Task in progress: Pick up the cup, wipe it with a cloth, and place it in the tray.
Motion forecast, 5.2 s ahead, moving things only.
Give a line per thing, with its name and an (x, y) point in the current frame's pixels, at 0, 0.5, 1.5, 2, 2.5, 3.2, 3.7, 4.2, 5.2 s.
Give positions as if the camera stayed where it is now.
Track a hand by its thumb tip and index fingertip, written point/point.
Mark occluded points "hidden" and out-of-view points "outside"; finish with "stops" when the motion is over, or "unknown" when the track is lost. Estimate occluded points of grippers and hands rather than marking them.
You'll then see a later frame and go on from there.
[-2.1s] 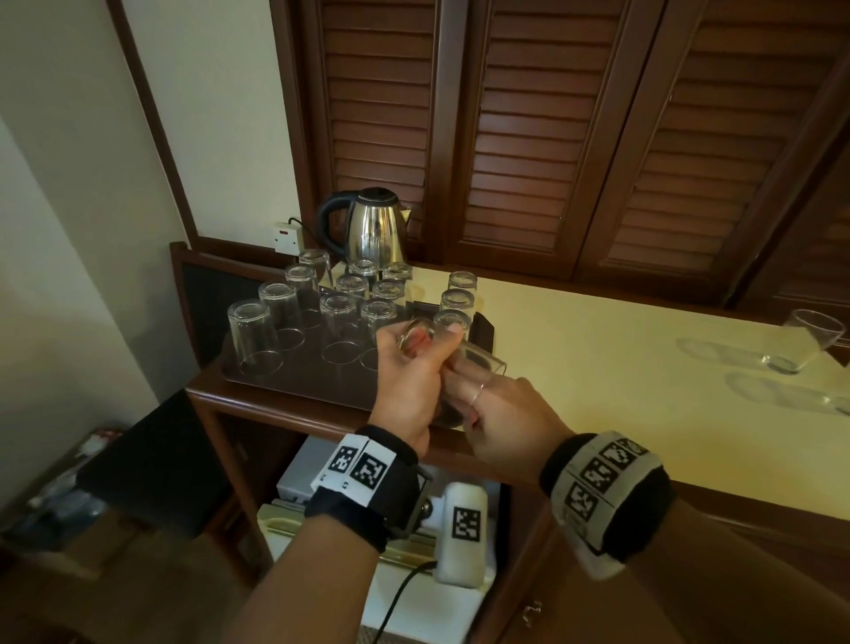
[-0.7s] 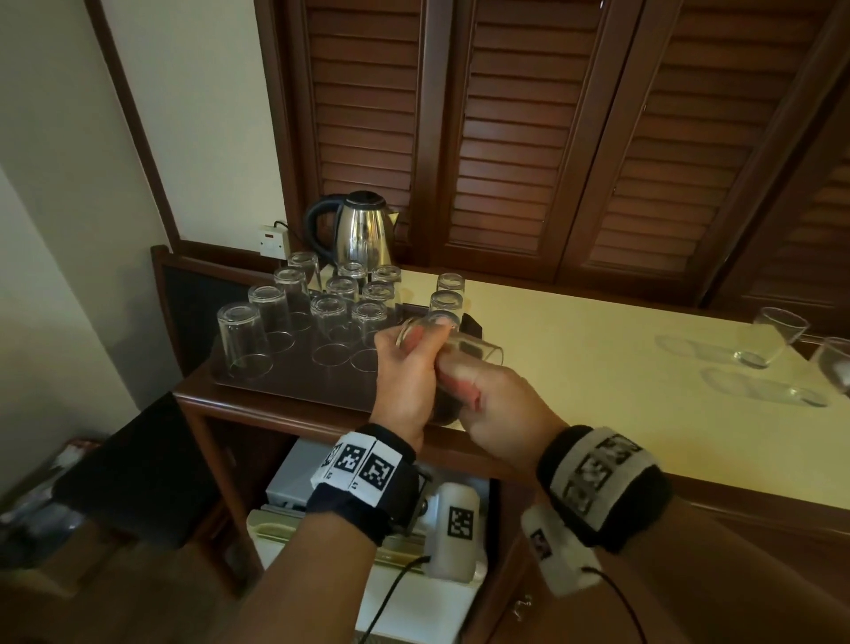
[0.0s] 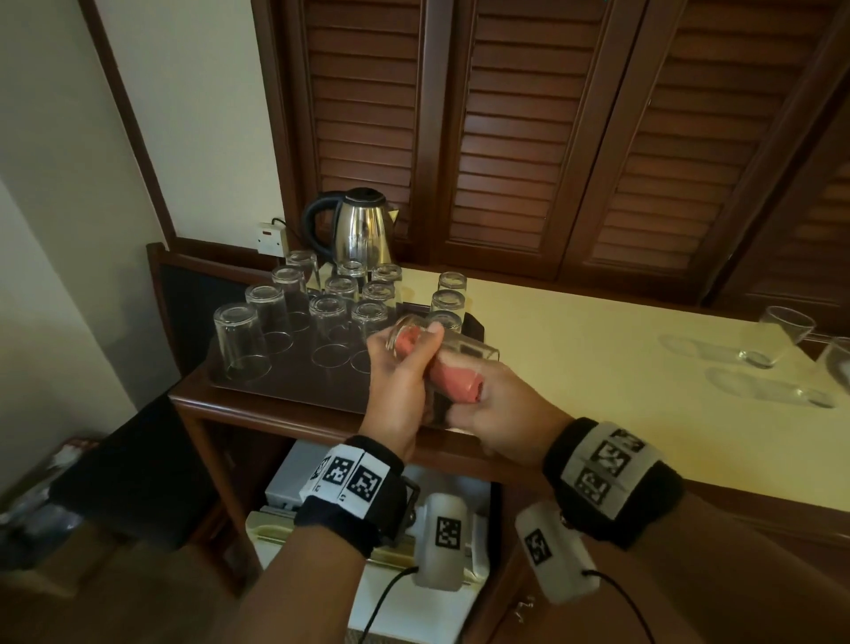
clear drinking glass: (442, 355) (436, 354) (441, 351) (429, 367) (419, 372) (409, 375) (400, 360) (366, 358) (309, 354)
red cloth: (448, 372) (431, 367) (439, 370) (432, 389) (424, 383) (415, 386) (413, 376) hidden hidden
left hand: (440, 329)/(416, 328) (426, 320)/(411, 322) (443, 318)/(409, 320) (432, 338)/(404, 337) (415, 343)/(391, 347) (401, 347)/(381, 348) (377, 326)/(385, 347) unknown
right hand: (447, 410)/(410, 364) (439, 404)/(395, 355) (451, 401)/(414, 384) (415, 419)/(391, 382) (412, 426)/(381, 384) (403, 425)/(371, 367) (398, 407)/(389, 352) unknown

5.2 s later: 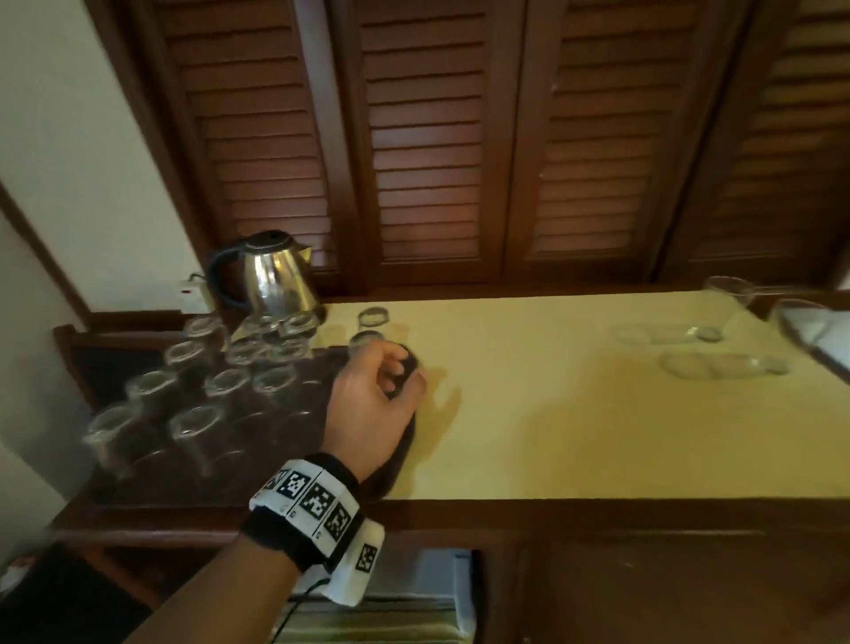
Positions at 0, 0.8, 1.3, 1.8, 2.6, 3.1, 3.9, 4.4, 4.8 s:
clear drinking glass: (720, 308) hidden hidden hidden (429, 436) (478, 394) (537, 374) (526, 364) (551, 383)
red cloth: hidden hidden hidden hidden (452, 421) (522, 386) (582, 354) (577, 378) (588, 366)

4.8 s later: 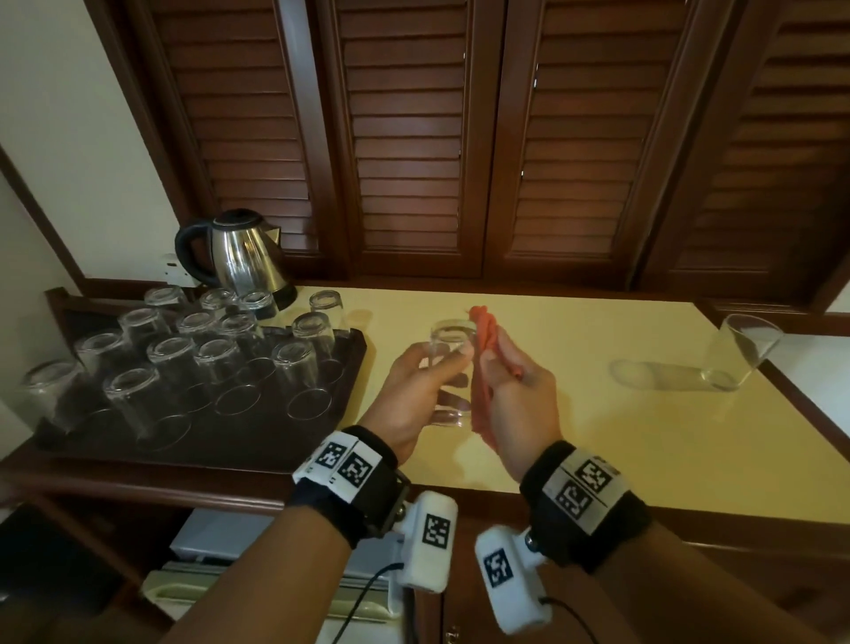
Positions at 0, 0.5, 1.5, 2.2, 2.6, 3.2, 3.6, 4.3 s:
clear drinking glass: (452, 373) (455, 378) (437, 359) (432, 350) (438, 359) (453, 365) (419, 335) (450, 362)
red cloth: (483, 359) (484, 336) (466, 346) (471, 338) (472, 344) (487, 340) (454, 334) (484, 339)
left hand: (461, 338)/(459, 351) (450, 334)/(464, 350) (431, 316)/(454, 335) (456, 314)/(456, 330) (435, 316)/(451, 332) (458, 327)/(460, 338) (441, 303)/(451, 311) (461, 329)/(453, 326)
right hand: (479, 354)/(478, 316) (475, 350)/(483, 309) (465, 362)/(470, 316) (463, 350)/(474, 308) (468, 350)/(476, 311) (482, 343)/(490, 307) (456, 353)/(459, 305) (481, 341)/(483, 304)

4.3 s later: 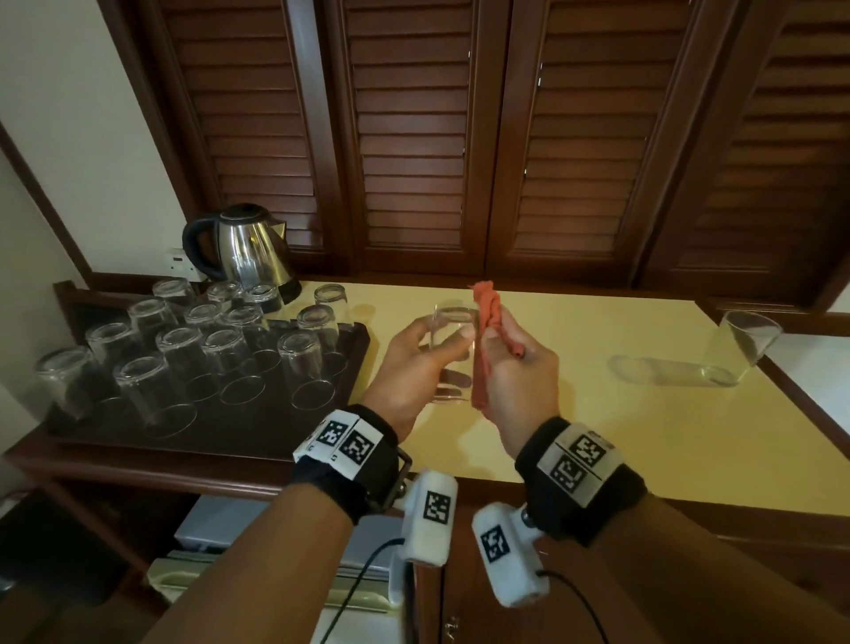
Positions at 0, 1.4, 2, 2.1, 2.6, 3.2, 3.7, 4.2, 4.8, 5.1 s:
clear drinking glass: (453, 352) (446, 347) (412, 338) (434, 360) (429, 348) (451, 354) (441, 347) (434, 343) (439, 357) (425, 361)
red cloth: (486, 329) (481, 327) (451, 336) (464, 330) (462, 354) (488, 337) (477, 333) (467, 338) (476, 327) (458, 336)
left hand: (464, 319)/(456, 317) (459, 310)/(461, 319) (422, 290)/(446, 312) (439, 308)/(458, 326) (422, 303)/(441, 324) (456, 313)/(463, 329) (444, 309)/(459, 323) (430, 301)/(452, 323) (462, 338)/(442, 330) (457, 379)/(424, 330)
right hand: (483, 331)/(486, 295) (481, 331)/(483, 290) (451, 338)/(455, 297) (457, 326)/(469, 288) (459, 340)/(464, 303) (480, 325)/(480, 301) (472, 324)/(477, 297) (466, 330)/(471, 299) (473, 317)/(462, 293) (462, 335)/(436, 308)

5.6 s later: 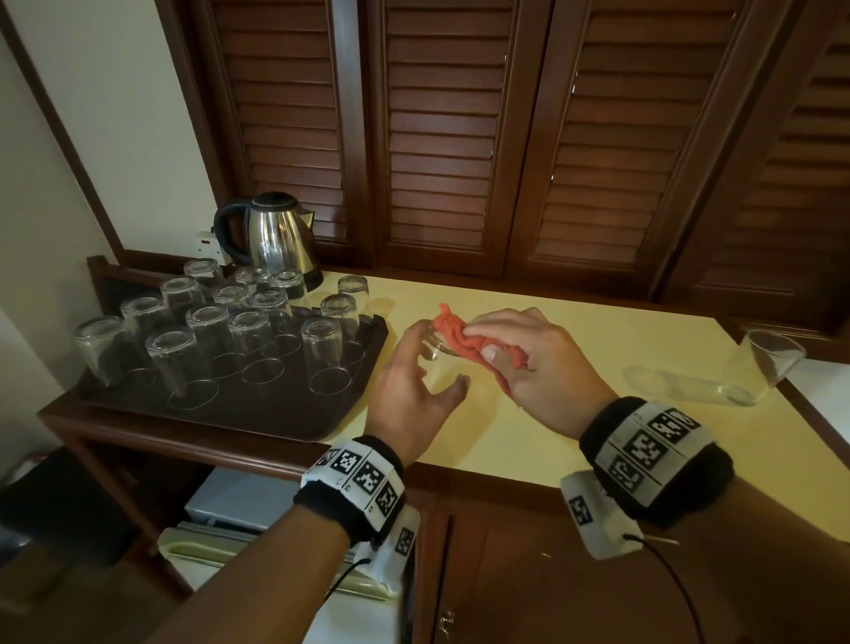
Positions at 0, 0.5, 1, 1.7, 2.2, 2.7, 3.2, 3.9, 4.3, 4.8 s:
clear drinking glass: (442, 361) (448, 367) (452, 374) (463, 378) (461, 382) (448, 376) (393, 374) (259, 374) (243, 413) (241, 398)
red cloth: (475, 343) (470, 352) (467, 353) (481, 349) (482, 360) (469, 358) (398, 358) (290, 402) (231, 440) (230, 424)
left hand: (472, 380)/(440, 327) (475, 386)/(447, 336) (479, 393)/(453, 340) (486, 404)/(458, 344) (482, 408)/(456, 354) (466, 401)/(440, 348) (417, 392)/(388, 339) (231, 343)/(264, 355) (218, 380)/(245, 400) (217, 353)/(223, 366)
right hand: (487, 347)/(458, 329) (486, 358)/(459, 348) (483, 362)/(458, 353) (496, 357)/(471, 348) (497, 369)/(469, 360) (487, 365)/(459, 358) (415, 360)/(387, 354) (285, 393)/(282, 368) (235, 492)/(213, 421) (219, 448)/(194, 401)

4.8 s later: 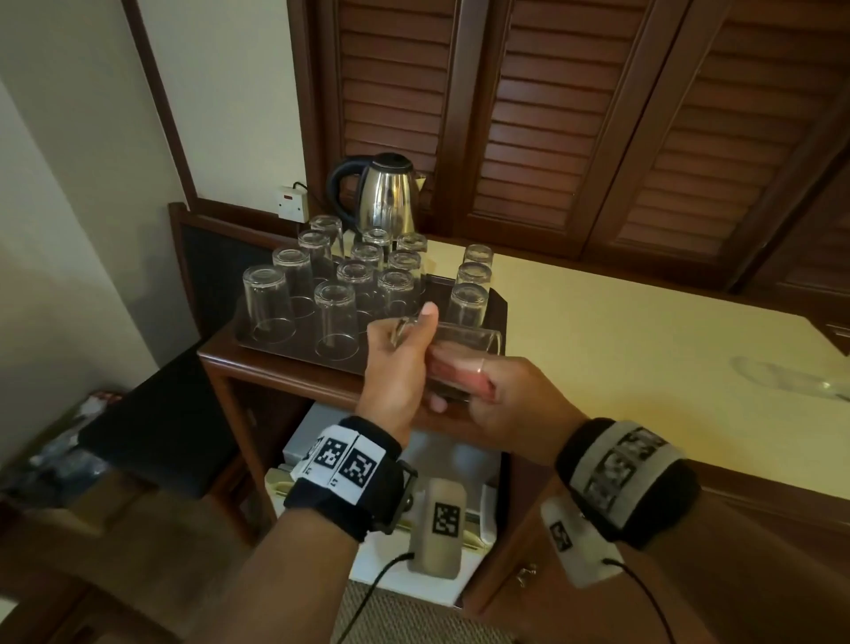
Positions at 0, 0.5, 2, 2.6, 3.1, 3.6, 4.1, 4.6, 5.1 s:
clear drinking glass: (446, 353) (439, 339) (429, 362) (443, 362) (440, 351) (438, 356) (442, 355) (457, 361) (443, 365)
red cloth: (460, 376) (454, 388) (448, 415) (458, 393) (453, 383) (436, 375) (456, 381) (466, 386) (447, 389)
left hand: (435, 309)/(421, 322) (433, 304)/(416, 305) (425, 316)/(402, 324) (445, 334)/(414, 333) (444, 311)/(400, 311) (436, 320)/(408, 321) (442, 328)/(414, 318) (454, 323)/(420, 317) (443, 325)/(414, 323)
right hand: (447, 397)/(425, 352) (442, 400)/(400, 336) (443, 419)/(388, 358) (435, 427)/(409, 356) (453, 407)/(403, 363) (440, 421)/(390, 369) (437, 418)/(407, 352) (463, 419)/(419, 359) (457, 421)/(400, 386)

